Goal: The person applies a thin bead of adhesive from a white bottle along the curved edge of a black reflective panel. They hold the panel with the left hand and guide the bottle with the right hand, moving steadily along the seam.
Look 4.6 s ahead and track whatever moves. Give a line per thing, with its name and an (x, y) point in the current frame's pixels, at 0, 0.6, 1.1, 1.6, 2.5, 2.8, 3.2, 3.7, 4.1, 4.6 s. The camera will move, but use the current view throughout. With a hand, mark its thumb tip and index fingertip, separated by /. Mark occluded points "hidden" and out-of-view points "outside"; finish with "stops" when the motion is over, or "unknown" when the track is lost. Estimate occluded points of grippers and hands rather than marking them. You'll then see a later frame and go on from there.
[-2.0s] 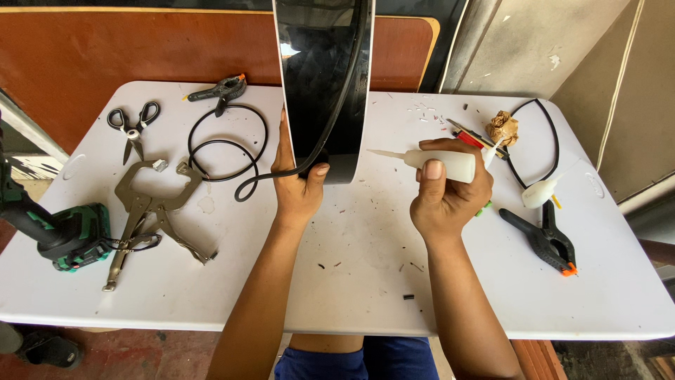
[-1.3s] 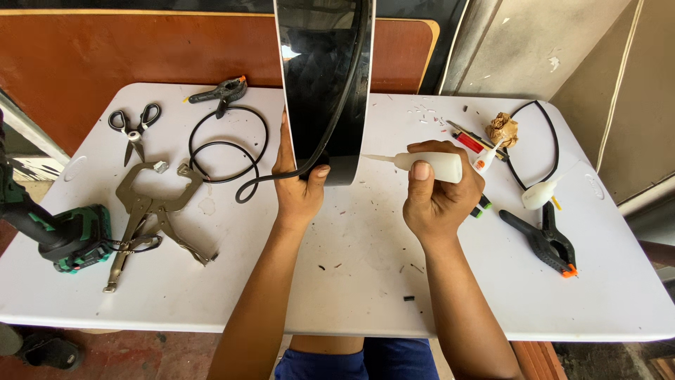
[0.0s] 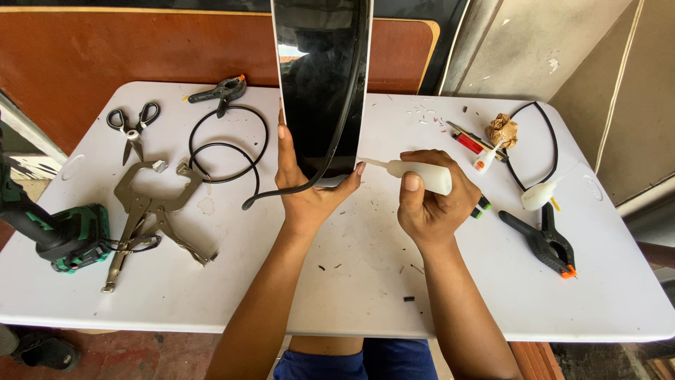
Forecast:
white glue bottle with long nozzle: (417, 174) (415, 175) (422, 175) (434, 171) (435, 169) (432, 169) (430, 169) (429, 175) stops
left hand: (360, 162)/(278, 125) (360, 161)/(278, 123) (362, 162)/(278, 122) (354, 166)/(274, 121) (363, 168)/(284, 139) (364, 165)/(285, 139) (360, 165)/(282, 137) (357, 162)/(278, 132) stops
right hand: (412, 172)/(408, 165) (410, 172)/(408, 163) (416, 173)/(414, 163) (435, 173)/(427, 163) (432, 173)/(430, 157) (429, 173)/(427, 154) (425, 175)/(424, 155) (427, 184)/(427, 159) stops

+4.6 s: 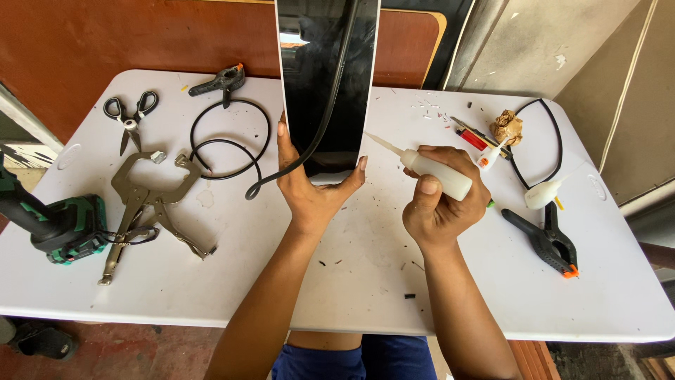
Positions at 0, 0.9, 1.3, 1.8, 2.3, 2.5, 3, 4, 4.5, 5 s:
curved glossy black panel with white edges: (327, 87) (328, 86) (327, 86) (326, 86) (327, 86) (326, 85) (326, 87) (321, 88) (312, 83) (311, 84)
white glue bottle with long nozzle: (433, 171) (429, 173) (431, 172) (445, 172) (423, 139) (401, 139) (391, 144) (382, 150) (376, 152) (383, 150)
left hand: (362, 155)/(279, 121) (362, 155)/(279, 121) (361, 156)/(280, 121) (369, 170)/(280, 125) (328, 158)/(282, 118) (335, 158)/(281, 121) (343, 158)/(279, 120) (360, 176)/(276, 121) (355, 152)/(267, 119) (353, 152)/(269, 118)
right hand: (431, 179)/(431, 157) (421, 175)/(423, 155) (428, 172)/(427, 156) (443, 177)/(441, 157) (407, 145)/(404, 134) (392, 144)/(385, 135) (371, 154)/(369, 146) (361, 160)/(367, 154) (354, 161)/(358, 157) (356, 160)/(367, 155)

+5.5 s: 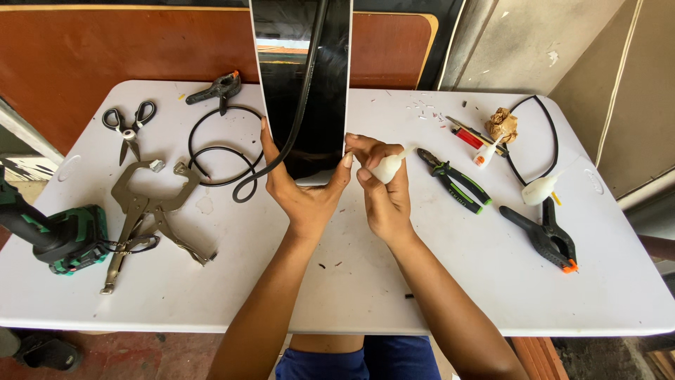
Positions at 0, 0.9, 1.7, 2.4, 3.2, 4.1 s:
curved glossy black panel with white edges: (304, 88) (304, 86) (312, 90) (312, 85) (318, 84) (319, 87)
white glue bottle with long nozzle: (387, 168) (388, 163) (403, 170) (395, 174) (387, 183) (411, 142)
left hand: (345, 153)/(261, 122) (337, 160)/(255, 99) (337, 159)/(258, 112) (338, 168)/(269, 117) (353, 151)/(275, 92) (350, 156)/(279, 103)
right hand: (362, 169)/(372, 168) (355, 173)/(370, 167) (371, 176)/(389, 169) (367, 177)/(379, 175) (370, 183)/(374, 182) (405, 149)/(439, 106)

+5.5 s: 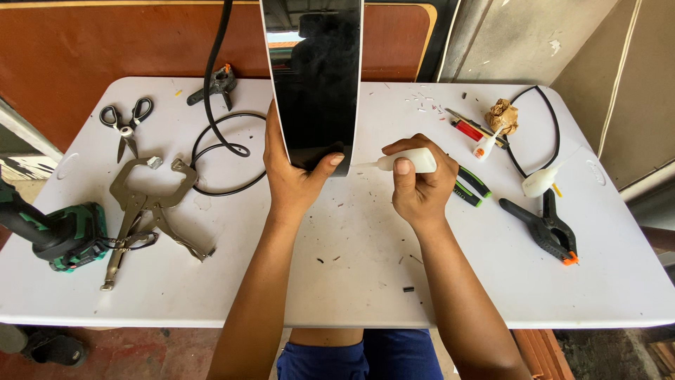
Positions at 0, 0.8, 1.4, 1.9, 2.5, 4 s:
white glue bottle with long nozzle: (408, 161) (422, 160) (391, 132) (381, 141) (388, 137) (427, 156)
left hand: (343, 154)/(276, 95) (341, 158)/(276, 99) (330, 180)/(295, 118) (333, 167)/(294, 112) (330, 190)/(311, 137) (326, 159)/(300, 124)
right hand: (402, 158)/(386, 156) (420, 155)/(403, 156) (380, 135)/(386, 123) (375, 147)/(370, 146) (381, 143)/(374, 139) (428, 160)/(418, 147)

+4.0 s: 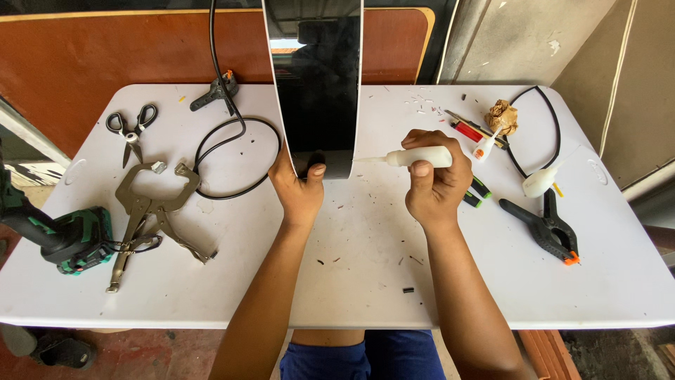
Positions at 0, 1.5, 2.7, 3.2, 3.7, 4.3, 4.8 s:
curved glossy black panel with white edges: (316, 84) (319, 90) (314, 76) (313, 70) (314, 74) stops
white glue bottle with long nozzle: (421, 157) (398, 134) (444, 150) (424, 160) (414, 162) (412, 165) (408, 167)
left hand: (323, 162)/(297, 127) (332, 178)/(290, 121) (330, 170)/(289, 130) stops
right hand: (421, 161)/(412, 148) (388, 138)/(391, 130) (439, 152)/(425, 134) (419, 163)/(403, 147) (407, 165)/(394, 154) (406, 166)/(391, 155) (398, 166)/(386, 158)

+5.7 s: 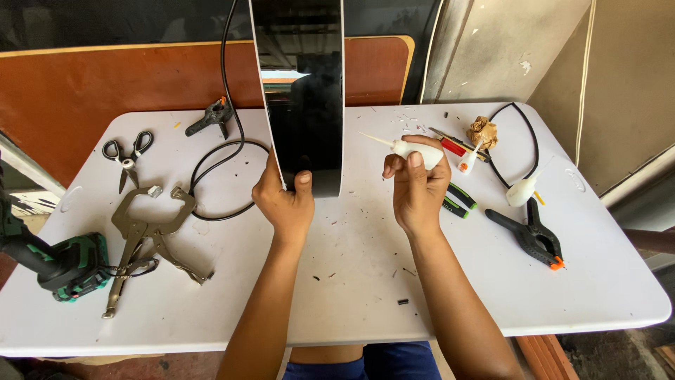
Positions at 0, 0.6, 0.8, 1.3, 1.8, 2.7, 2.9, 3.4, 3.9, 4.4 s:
curved glossy black panel with white edges: (303, 97) (304, 101) (305, 98) (310, 103) (311, 103) (311, 106) (315, 108) (313, 107) (309, 109) (312, 114)
white glue bottle with long nozzle: (418, 153) (422, 159) (415, 166) (408, 175) (404, 177) (408, 171) (412, 153) (381, 160) (380, 170) (378, 165)
left hand: (308, 176)/(277, 141) (299, 186)/(280, 148) (294, 179)/(279, 147) (296, 179)/(278, 141) (298, 179)/(278, 140) (296, 181)/(277, 141) (323, 186)/(280, 137) (326, 194)/(284, 149) (327, 180)/(276, 139) (330, 189)/(279, 137)
right hand: (414, 154)/(405, 142) (417, 156)/(408, 153) (409, 164)/(396, 158) (402, 172)/(389, 166) (395, 174)/(383, 171) (409, 171)/(390, 165) (405, 156)/(398, 145) (373, 162)/(373, 159) (369, 175)/(370, 168) (371, 167)/(370, 163)

